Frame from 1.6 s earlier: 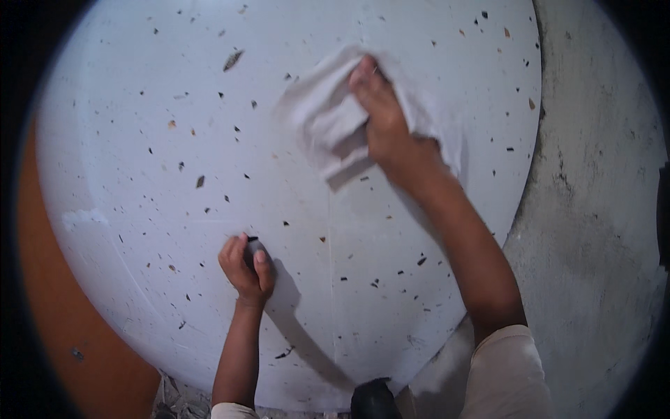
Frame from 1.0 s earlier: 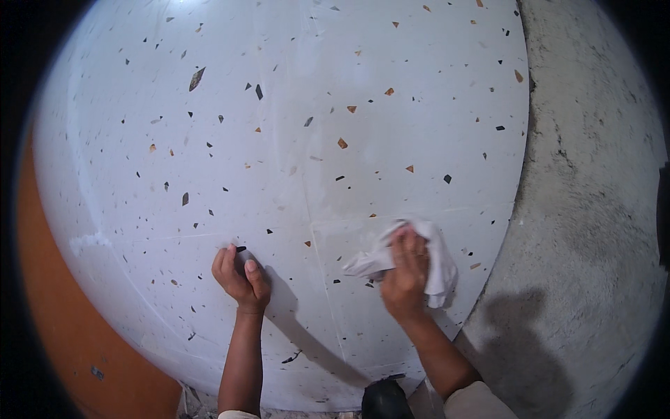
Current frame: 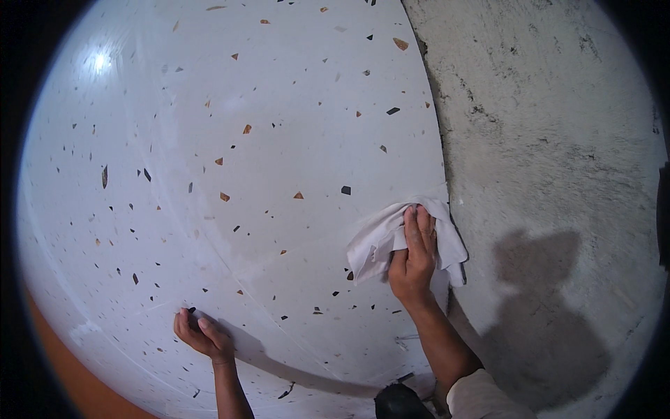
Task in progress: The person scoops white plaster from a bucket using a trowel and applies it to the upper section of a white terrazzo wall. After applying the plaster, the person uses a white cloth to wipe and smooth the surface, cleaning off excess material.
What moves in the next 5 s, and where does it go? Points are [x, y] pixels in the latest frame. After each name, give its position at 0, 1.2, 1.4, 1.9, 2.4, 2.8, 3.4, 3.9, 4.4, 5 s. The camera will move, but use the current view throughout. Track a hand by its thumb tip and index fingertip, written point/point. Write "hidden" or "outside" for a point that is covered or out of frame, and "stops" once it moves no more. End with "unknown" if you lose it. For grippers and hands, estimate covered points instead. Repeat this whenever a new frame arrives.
white cloth: [403, 237] [336, 300] [344, 349] [334, 304] [317, 378] outside [329, 399] [421, 234] [315, 290] [320, 338]
left hand: [198, 322]/[180, 311] [203, 306]/[182, 299] [201, 310]/[176, 300] [208, 308]/[182, 294] [331, 398]/[309, 377] outside [320, 395]/[317, 394] [222, 333]/[209, 325] [230, 321]/[215, 310] [228, 319]/[213, 308]
right hand: [405, 242]/[409, 212] [346, 305]/[323, 288] [365, 335]/[350, 327] [354, 289]/[347, 276] [334, 358]/[325, 351] [363, 413]/[361, 396] [330, 408]/[329, 396] [419, 243]/[428, 227] [325, 301]/[308, 285] [330, 347]/[318, 342]

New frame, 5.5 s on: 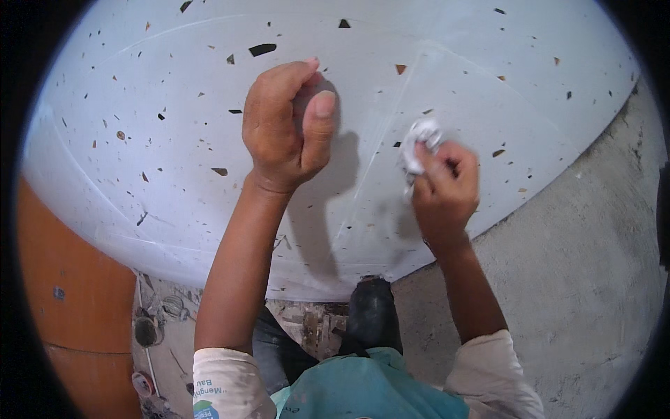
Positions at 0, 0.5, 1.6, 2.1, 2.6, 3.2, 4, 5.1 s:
white cloth: [421, 147] [353, 256] [353, 240] [331, 287] [319, 251] [334, 221] [363, 257] [346, 250]
left hand: [325, 91]/[314, 65] [332, 95]/[317, 67] [204, 293]/[213, 278] [289, 305]/[287, 301] [314, 265]/[305, 248] [325, 231]/[335, 225] [358, 262]/[350, 254] [344, 252]/[337, 247]
right hand: [425, 164]/[419, 146] [360, 267]/[355, 259] [358, 248]/[353, 240] [336, 292]/[328, 283] [377, 271]/[377, 257] [466, 199]/[463, 192] [478, 191]/[471, 184] [485, 192]/[476, 187]

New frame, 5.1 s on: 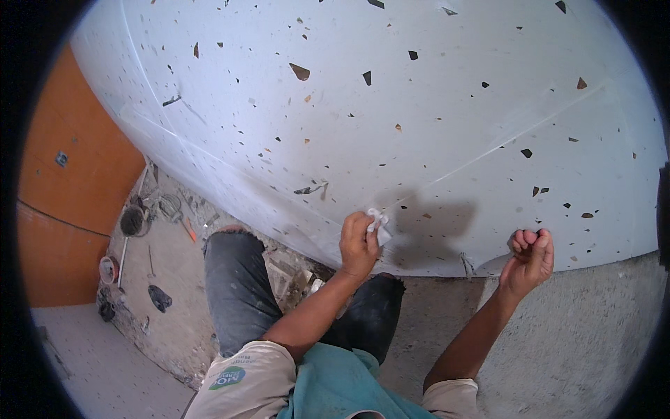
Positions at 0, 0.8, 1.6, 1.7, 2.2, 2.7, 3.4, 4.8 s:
white cloth: [378, 225] [331, 251] [351, 239] [365, 230] [433, 163] [428, 166] [440, 126] [569, 113]
left hand: [374, 227]/[371, 219] [333, 254]/[328, 248] [345, 249]/[346, 240] [356, 238]/[359, 230] [418, 163]/[432, 152] [401, 162]/[425, 155] [425, 117]/[440, 107] [450, 82]/[451, 56]
right hand: [545, 239]/[538, 229] [544, 236]/[538, 226] [537, 238]/[533, 228] [534, 238]/[530, 228] [525, 229]/[520, 222] [525, 230]/[520, 221] [527, 226]/[520, 218] [557, 155]/[575, 117]

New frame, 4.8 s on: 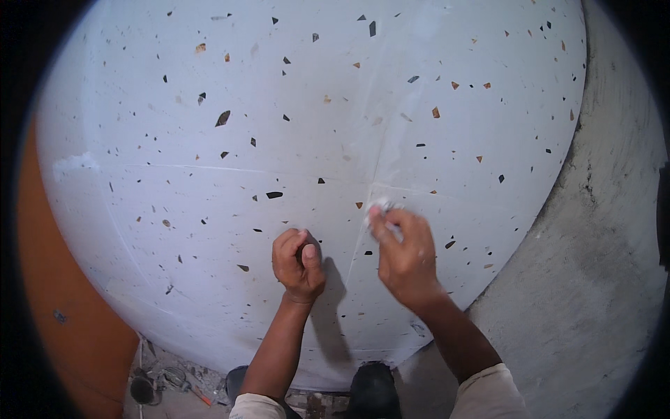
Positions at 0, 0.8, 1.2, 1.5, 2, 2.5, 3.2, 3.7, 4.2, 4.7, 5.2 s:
white cloth: [378, 212] [385, 233] [419, 221] [500, 244] [484, 231] [410, 150] [418, 81] outside [454, 16] [436, 104] [411, 161]
left hand: [308, 246]/[303, 232] [313, 252]/[304, 237] [301, 249]/[292, 234] [300, 247]/[288, 232] [297, 246]/[283, 231] [314, 249]/[300, 236] [319, 250]/[303, 241] stops
right hand: [389, 237]/[379, 213] [396, 246]/[391, 227] [434, 234]/[435, 215] [495, 244]/[503, 238] [478, 246]/[489, 235] [435, 170]/[437, 151] [435, 92]/[434, 74] outside [486, 31]/[492, 10] [447, 131]/[446, 108] [433, 169]/[424, 153]

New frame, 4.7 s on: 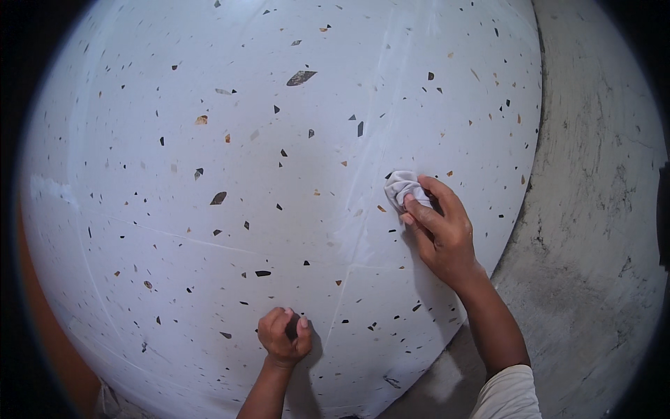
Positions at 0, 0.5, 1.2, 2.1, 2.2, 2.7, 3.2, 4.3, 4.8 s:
white cloth: [406, 193] [383, 243] [377, 258] [430, 29] [435, 11] outside outside [521, 47] [473, 11]
left hand: [298, 321]/[288, 313] [299, 320]/[290, 311] [299, 319]/[291, 311] [318, 375]/[308, 369] [315, 391]/[302, 386] outside outside [160, 418]/[149, 418] [158, 404]/[147, 405]
right hand: [414, 215]/[414, 197] [402, 248]/[395, 237] [395, 262]/[390, 251] [446, 40]/[443, 21] [449, 22]/[444, 3] outside outside [525, 51]/[528, 46] [477, 20]/[484, 13]

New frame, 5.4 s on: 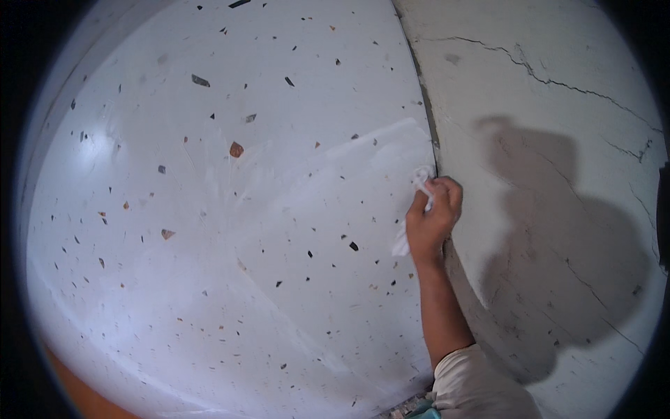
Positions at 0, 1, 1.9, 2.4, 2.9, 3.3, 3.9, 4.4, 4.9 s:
white cloth: [419, 199] [358, 406] [325, 399] [218, 376] [122, 350] [132, 345] [173, 325] [219, 324] [265, 376]
left hand: outside [334, 406]/[328, 405] [312, 404]/[310, 400] [194, 378]/[194, 369] [127, 339]/[116, 334] [144, 336]/[131, 327] [201, 312]/[184, 298] [261, 314]/[248, 291] [291, 372]/[283, 360]
right hand: [422, 196]/[424, 187] [376, 393]/[370, 387] [354, 366]/[355, 366] [413, 232]/[413, 229] [419, 222]/[423, 216] [431, 223]/[425, 225] [426, 232]/[427, 231] [429, 240]/[422, 235] [419, 249]/[411, 246]

